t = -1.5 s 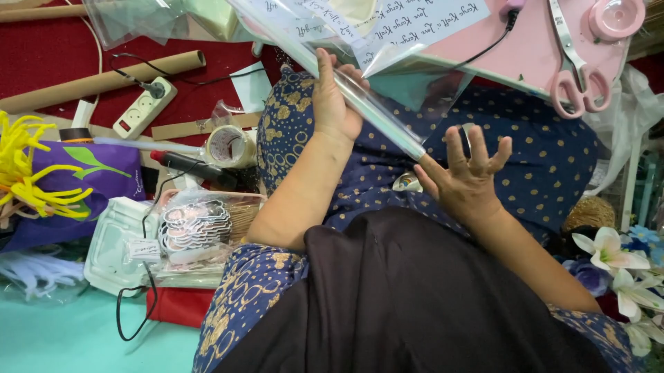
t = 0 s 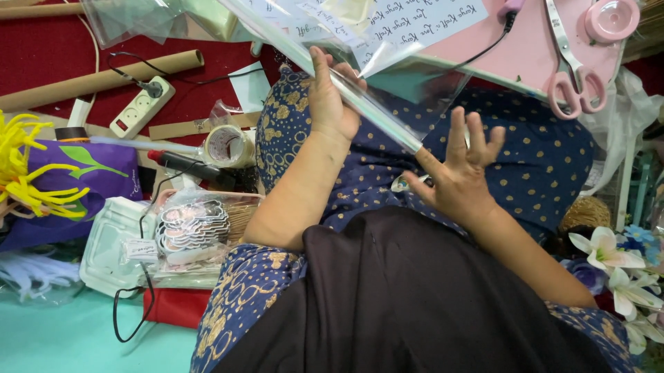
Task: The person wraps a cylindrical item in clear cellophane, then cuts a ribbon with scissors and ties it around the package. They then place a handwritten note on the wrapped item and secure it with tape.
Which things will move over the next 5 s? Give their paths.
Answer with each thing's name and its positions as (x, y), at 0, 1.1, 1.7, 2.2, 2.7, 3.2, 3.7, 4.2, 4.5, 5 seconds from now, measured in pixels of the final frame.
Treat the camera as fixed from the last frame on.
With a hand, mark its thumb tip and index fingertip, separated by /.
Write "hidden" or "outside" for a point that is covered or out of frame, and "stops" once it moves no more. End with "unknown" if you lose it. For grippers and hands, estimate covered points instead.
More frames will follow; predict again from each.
rolled clear cellophane bag with labels and cream ribbon handles: (303, 59) (374, 81) (367, 99) (365, 102) (387, 103) (376, 135) (373, 93) (390, 118) (397, 144) (386, 104)
left hand: (314, 51)/(331, 61) (344, 114)/(308, 97) (309, 70)/(307, 106) (320, 73)/(320, 94) (333, 78)/(328, 98) (355, 167)/(335, 136) (352, 76)/(324, 89) (361, 148)/(340, 122) (367, 153)/(341, 158) (374, 118)/(333, 111)
right hand: (399, 170)/(417, 154) (608, 98)/(656, 59) (554, 111)/(558, 92) (553, 109)/(545, 119) (639, 111)/(580, 106) outside/(592, 142) outside/(623, 103) outside/(609, 119) outside/(613, 139) outside/(624, 103)

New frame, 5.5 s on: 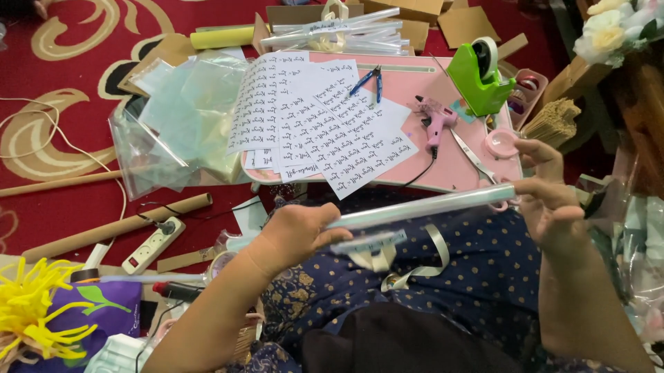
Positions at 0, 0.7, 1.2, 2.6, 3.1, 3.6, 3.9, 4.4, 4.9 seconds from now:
rolled clear cellophane bag with labels and cream ribbon handles: (358, 222) (363, 248) (343, 188) (295, 158) (293, 145) (302, 149) (304, 143) (296, 146) (290, 149)
left hand: (349, 237)/(328, 228) (345, 248)/(325, 262) (314, 199)/(311, 224) (290, 150)/(314, 152) (297, 159)/(311, 146) (304, 157)/(315, 139) (296, 140)/(321, 136) (314, 147)/(309, 137) (303, 143)/(308, 140)
right hand: (583, 212)/(511, 195) (570, 262)/(500, 223) outside/(655, 165) (392, 233)/(391, 220) (385, 235)/(386, 220) (382, 247)/(386, 222) (392, 278)/(377, 239) (417, 263)/(374, 233) (371, 275)/(373, 230)

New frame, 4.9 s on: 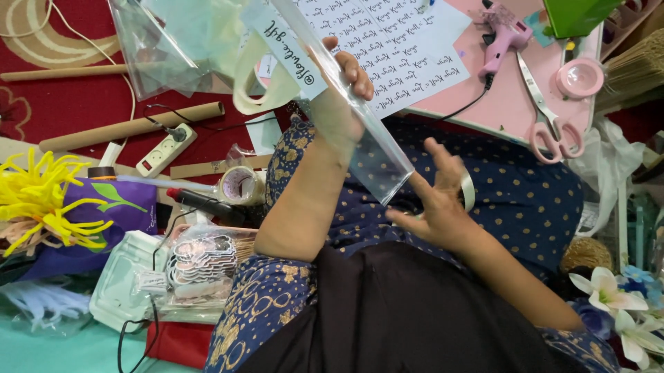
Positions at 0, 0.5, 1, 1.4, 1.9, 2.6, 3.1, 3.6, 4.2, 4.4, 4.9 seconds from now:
rolled clear cellophane bag with labels and cream ribbon handles: (314, 54) (314, 57) (310, 55) (308, 58) (302, 57) (307, 58) (315, 60) (302, 62) (318, 66) (313, 60) (431, 97)
left hand: (331, 48)/(338, 43) (321, 56)/(334, 33) (297, 55)/(317, 31) (293, 50)/(316, 26) (296, 46)/(305, 29) (309, 44)/(305, 25) (302, 44)/(311, 27) (291, 49)/(298, 33) (296, 51)/(317, 47) (300, 50)/(323, 53) (427, 124)/(425, 126)
right hand: (387, 214)/(399, 166) (471, 209)/(412, 180) (391, 217)/(403, 166) (395, 204)/(408, 178) (401, 189)/(412, 170) (400, 189)/(415, 172) (435, 225)/(392, 181) (392, 200)/(406, 170) (417, 225)/(384, 185) (405, 239)/(387, 183) (525, 129)/(526, 82)

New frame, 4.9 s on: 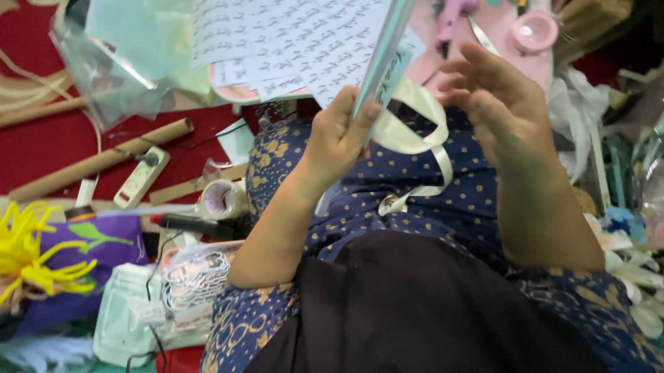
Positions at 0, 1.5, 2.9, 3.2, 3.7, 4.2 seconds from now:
rolled clear cellophane bag with labels and cream ribbon handles: (376, 81) (387, 95) (385, 143) (385, 146) (355, 104) (339, 113)
left hand: (375, 109)/(377, 111) (359, 144)/(365, 144) (380, 156)/(359, 148) (382, 158)/(365, 149) (204, 184)/(151, 180) (290, 116)/(262, 71)
right hand: (473, 96)/(465, 48) (527, 67)/(523, 68) (407, 134)/(394, 129) (398, 155)/(396, 134) (432, 131)/(433, 101) (419, 133)/(418, 115)

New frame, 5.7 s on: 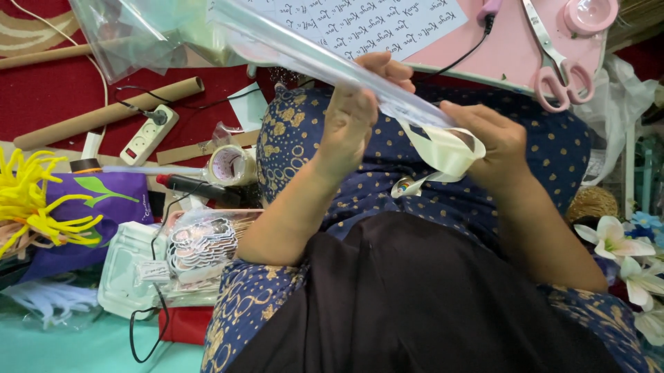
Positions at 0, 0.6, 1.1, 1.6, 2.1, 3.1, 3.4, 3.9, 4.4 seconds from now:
rolled clear cellophane bag with labels and cream ribbon handles: (363, 83) (307, 63) (300, 63) (302, 55) (329, 26) outside outside (464, 1) (535, 37)
left hand: (367, 93)/(390, 62) (296, 38)/(324, 49) (268, 26)/(294, 40) (273, 13)/(301, 30) (282, 39)/outside (437, 90)/(436, 95) (437, 89)/(433, 97) (448, 112)/(434, 107) (456, 139)/(445, 129)
right hand: (445, 130)/(446, 106) (434, 139)/(432, 120) (411, 157)/(398, 135) (406, 157)/(392, 137) (418, 150)/(405, 131) (441, 141)/(427, 127) (430, 145)/(427, 129) (558, 110)/(546, 97) outside

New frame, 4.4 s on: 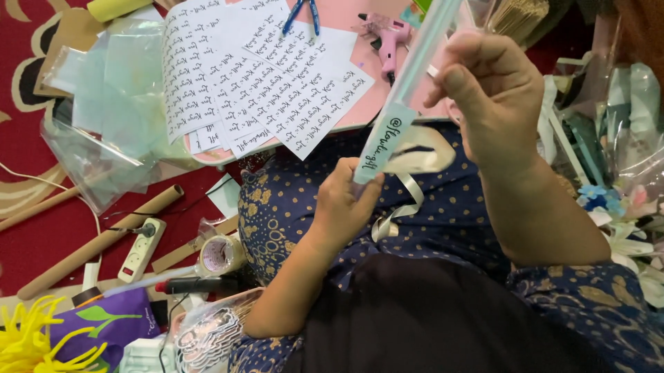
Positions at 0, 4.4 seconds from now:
rolled clear cellophane bag with labels and cream ribbon handles: (403, 91) (291, 84)
left hand: (379, 179)/(369, 174) (258, 27)/(272, 51)
right hand: (451, 72)/(453, 52) (394, 34)/(399, 26)

